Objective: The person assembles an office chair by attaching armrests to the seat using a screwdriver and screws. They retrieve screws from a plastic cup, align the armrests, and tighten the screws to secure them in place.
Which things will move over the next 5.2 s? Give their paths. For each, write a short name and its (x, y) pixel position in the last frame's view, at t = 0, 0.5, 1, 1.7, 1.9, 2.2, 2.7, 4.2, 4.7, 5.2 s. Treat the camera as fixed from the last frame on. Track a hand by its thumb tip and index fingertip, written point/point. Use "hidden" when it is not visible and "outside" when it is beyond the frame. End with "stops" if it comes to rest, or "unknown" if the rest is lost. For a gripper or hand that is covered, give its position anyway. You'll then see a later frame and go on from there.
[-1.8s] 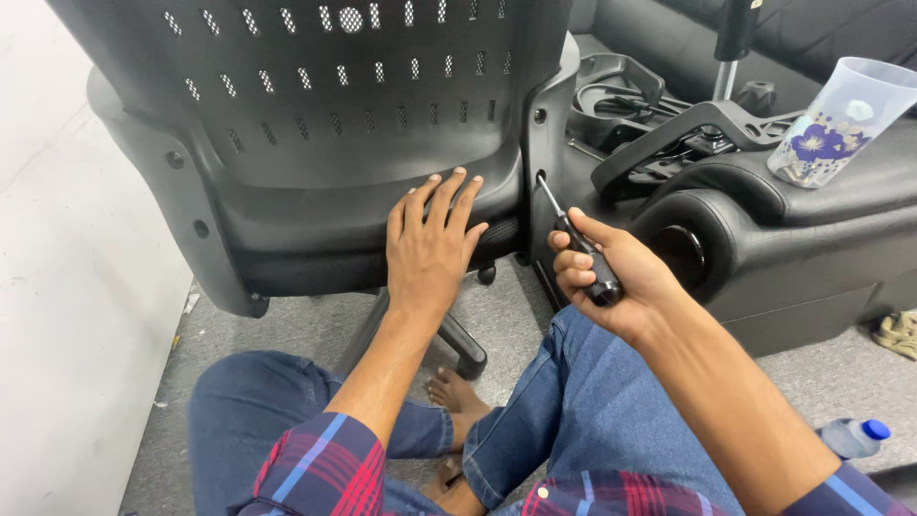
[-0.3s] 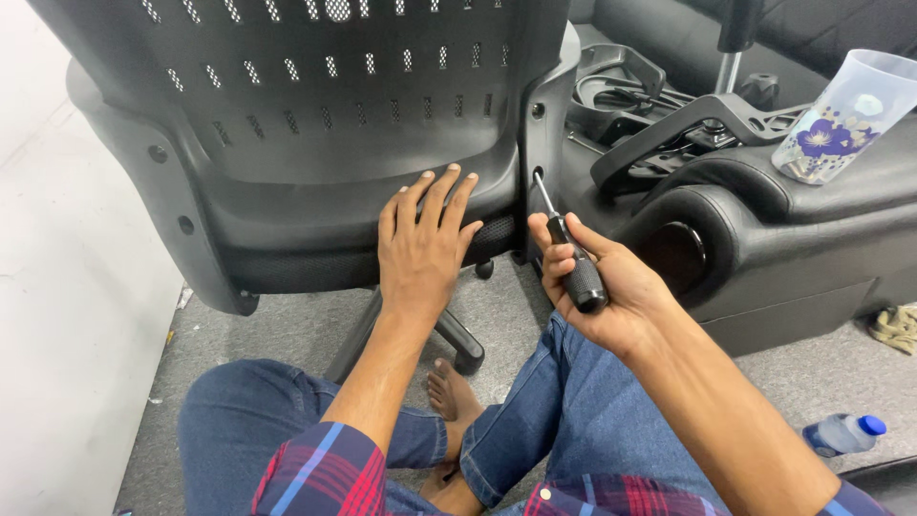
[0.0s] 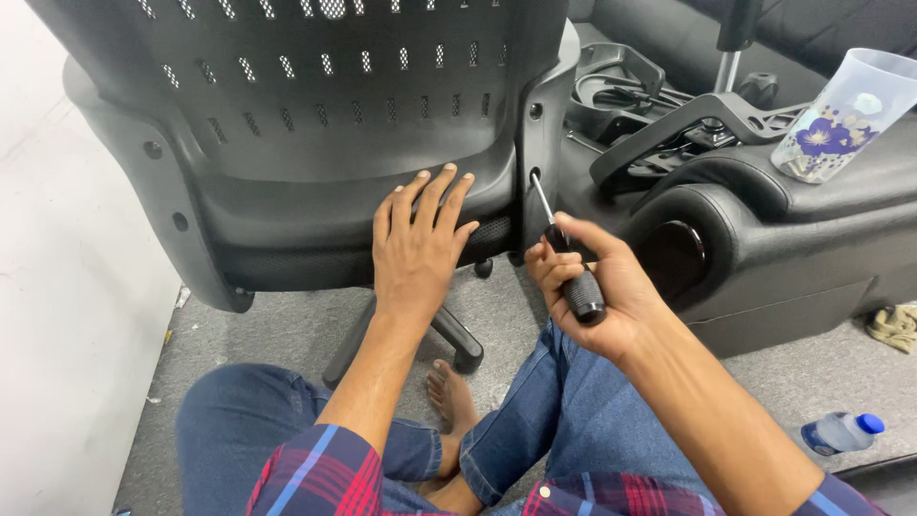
black-handled screwdriver: (562, 251) (544, 250) (531, 255) (533, 255) (542, 249) (548, 247) (534, 250) (536, 253) (534, 255) (508, 254)
left hand: (478, 227)/(465, 177) (467, 228)/(453, 177) (462, 228)/(450, 179) (461, 230)/(449, 180) (462, 230)/(448, 181) (463, 232)/(449, 181) (461, 229)/(447, 179) (462, 230)/(448, 181) (453, 223)/(447, 177) (530, 288)/(531, 283)
right hand: (563, 212)/(542, 237) (557, 219)/(523, 225) (538, 228)/(504, 241) (541, 223)/(511, 236) (547, 220)/(518, 220) (536, 211)/(525, 226) (545, 222)/(509, 216) (549, 225)/(529, 232) (542, 227)/(519, 239) (511, 239)/(507, 223)

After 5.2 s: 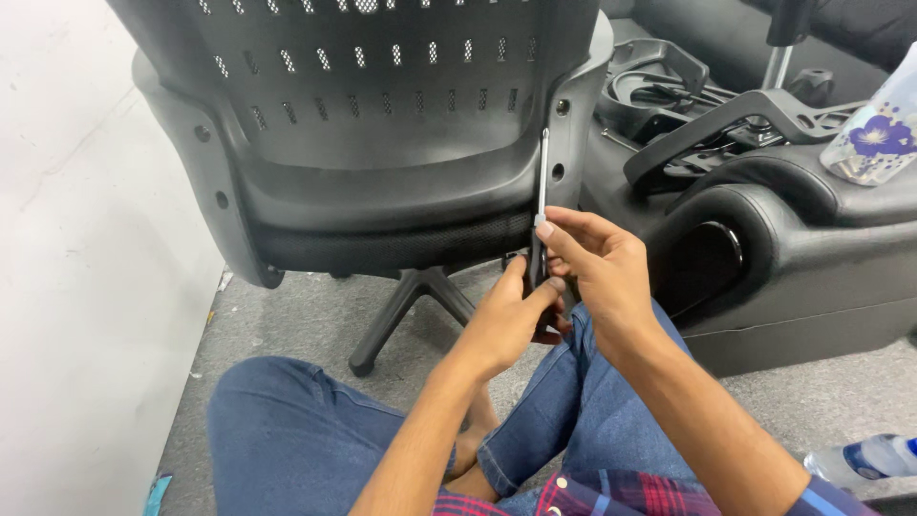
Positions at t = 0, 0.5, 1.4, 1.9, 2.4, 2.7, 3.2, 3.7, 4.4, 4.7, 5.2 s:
black-handled screwdriver: (539, 244) (610, 210) (623, 208) (450, 263) (289, 274) (296, 270) (335, 298) (355, 315) (322, 284) (325, 293) (329, 297)
translucent plastic cup with floral print: (881, 123) (881, 123) (877, 103) (526, 197) (339, 226) (369, 253) (385, 265) (380, 266) (389, 267) (382, 267) (380, 270)
left hand: (560, 278)/(561, 274) (622, 231)/(610, 259) (663, 218)/(641, 232) (429, 208)/(462, 243) (258, 226)/(313, 230) (284, 239)/(334, 246) (311, 252)/(357, 260) (305, 266)/(369, 270) (321, 246)/(356, 258) (311, 252)/(353, 264) (310, 252)/(351, 263)
right hand: (542, 228)/(539, 213) (735, 206)/(775, 196) (801, 144)/(877, 123) (483, 254)/(510, 183) (436, 250)/(422, 231) (387, 291)/(361, 263) (400, 295)/(388, 264) (430, 280)/(404, 253) (403, 298)/(387, 279) (390, 294)/(367, 282) (393, 301)/(375, 280)

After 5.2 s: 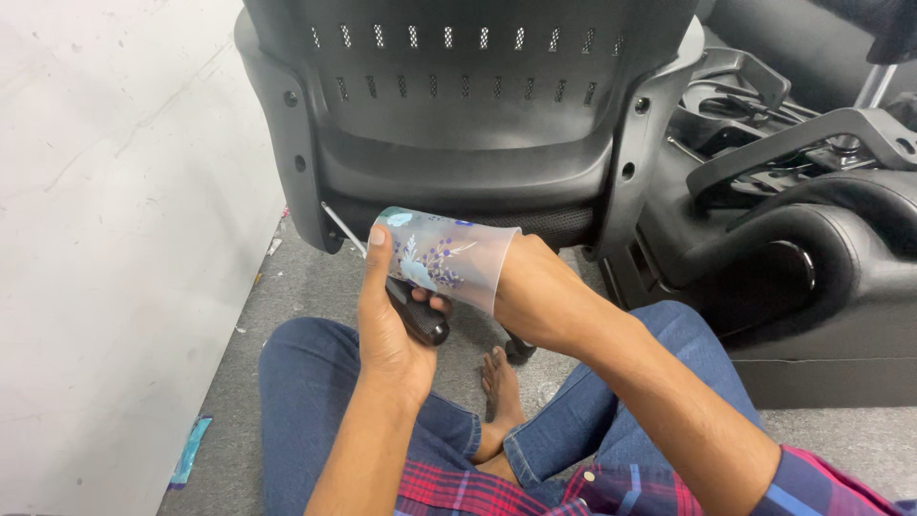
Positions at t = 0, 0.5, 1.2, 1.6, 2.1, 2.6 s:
black-handled screwdriver: (387, 278) (407, 311) (453, 328) (488, 309) (539, 293) (634, 297)
translucent plastic cup with floral print: (446, 257) (443, 271) (472, 265) (491, 239) (565, 213) (709, 200)
left hand: (376, 232)/(409, 247) (382, 259)/(421, 273) (406, 279)/(453, 280) (443, 264)/(494, 261) (505, 241)/(552, 239) (615, 242)/(635, 268)
right hand: (448, 288)/(432, 266) (457, 295)/(464, 280) (525, 218)/(521, 195) (594, 245)/(565, 222) (634, 230)/(635, 252) (669, 242)/(676, 216)

